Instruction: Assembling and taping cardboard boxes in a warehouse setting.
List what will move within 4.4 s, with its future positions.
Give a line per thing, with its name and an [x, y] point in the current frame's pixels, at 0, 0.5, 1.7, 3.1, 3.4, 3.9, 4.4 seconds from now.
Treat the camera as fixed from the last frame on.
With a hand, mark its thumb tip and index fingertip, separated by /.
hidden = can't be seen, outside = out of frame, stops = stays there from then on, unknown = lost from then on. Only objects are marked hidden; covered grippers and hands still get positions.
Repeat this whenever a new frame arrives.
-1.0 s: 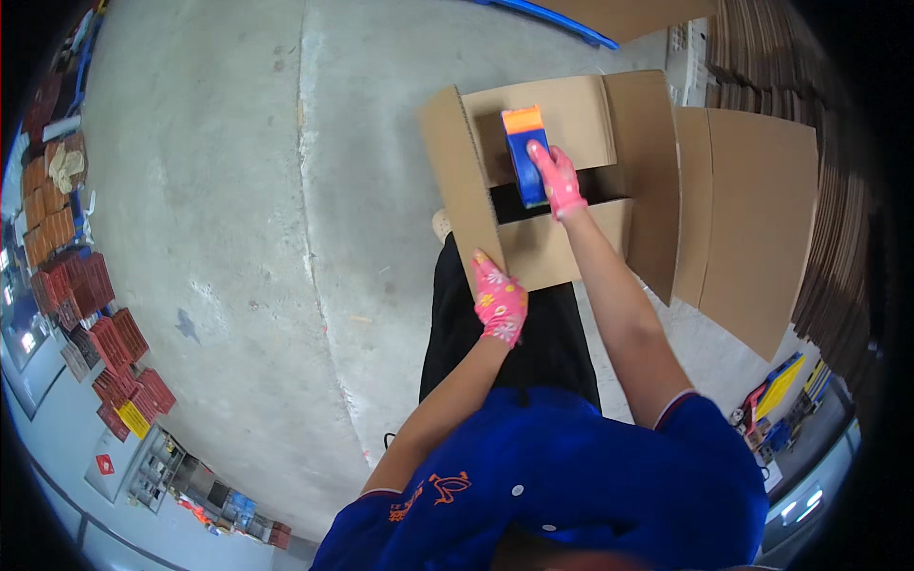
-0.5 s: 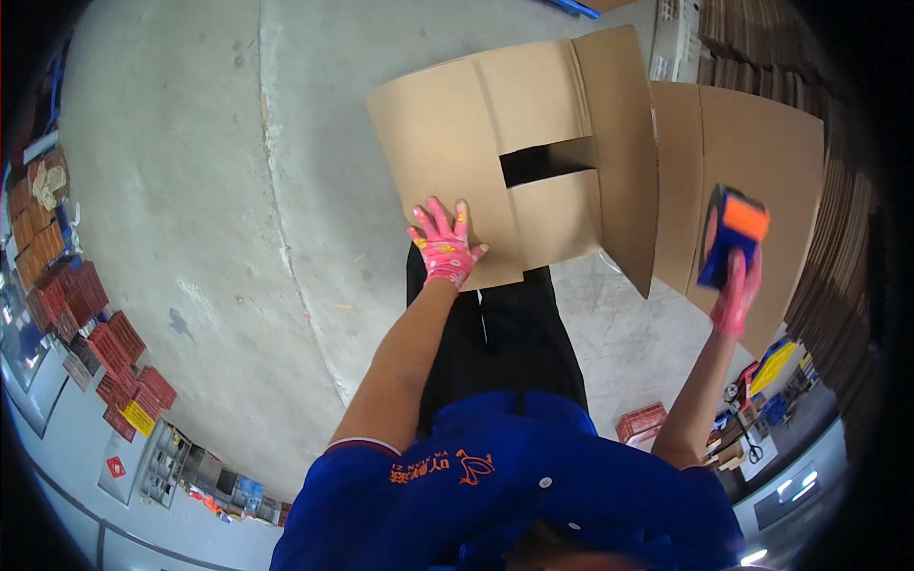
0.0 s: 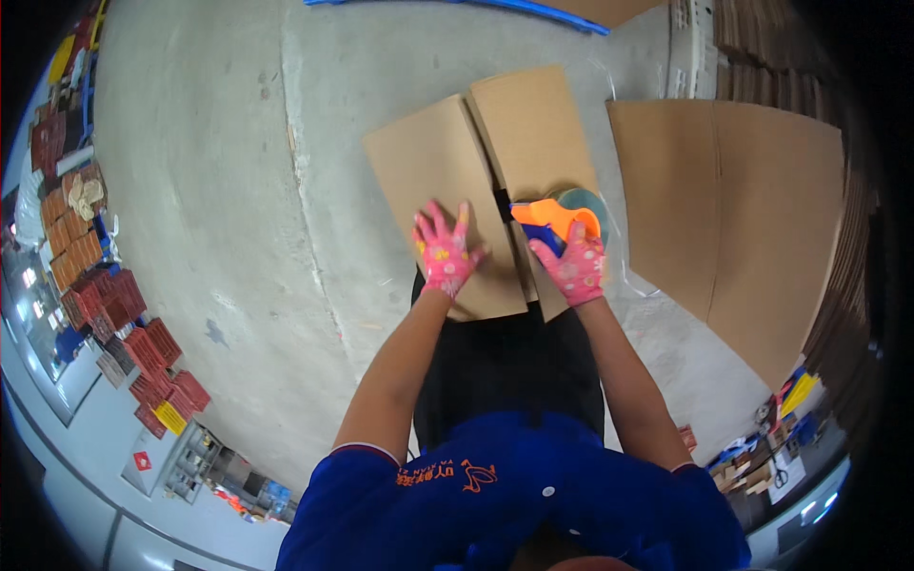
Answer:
brown cardboard box: [493, 193] [488, 189] [491, 196] [495, 192] [496, 191] [484, 176] [476, 150]
orange and blue tape dispenser with tape roll: [560, 223] [554, 241] [584, 152] [596, 165] [598, 165] [605, 166] [548, 220]
left hand: [477, 246]/[457, 200] [483, 135]/[455, 100] [448, 115]/[444, 97] [456, 119]/[451, 108] [460, 120]/[454, 112] [472, 117]/[462, 112] [480, 150]/[487, 127]
right hand: [532, 244]/[568, 220] [523, 259]/[555, 254] [556, 154]/[595, 158] [562, 166]/[604, 175] [563, 169]/[603, 181] [574, 171]/[611, 185] [545, 257]/[564, 224]

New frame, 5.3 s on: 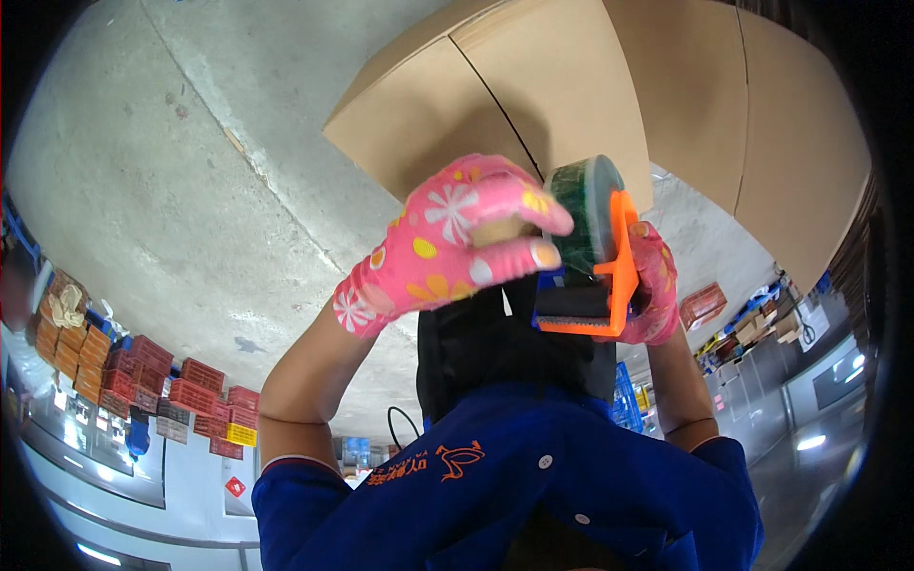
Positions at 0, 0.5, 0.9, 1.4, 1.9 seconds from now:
orange and blue tape dispenser with tape roll: [588, 254] [583, 253] [573, 255] [570, 259] [559, 185]
left hand: [545, 261]/[559, 224] [541, 278]/[547, 246] [537, 253]/[533, 242] [541, 243]/[532, 238] outside
right hand: [581, 333]/[627, 241] [573, 330]/[620, 249] [569, 331]/[603, 249] [573, 327]/[590, 249] [580, 231]/[552, 176]

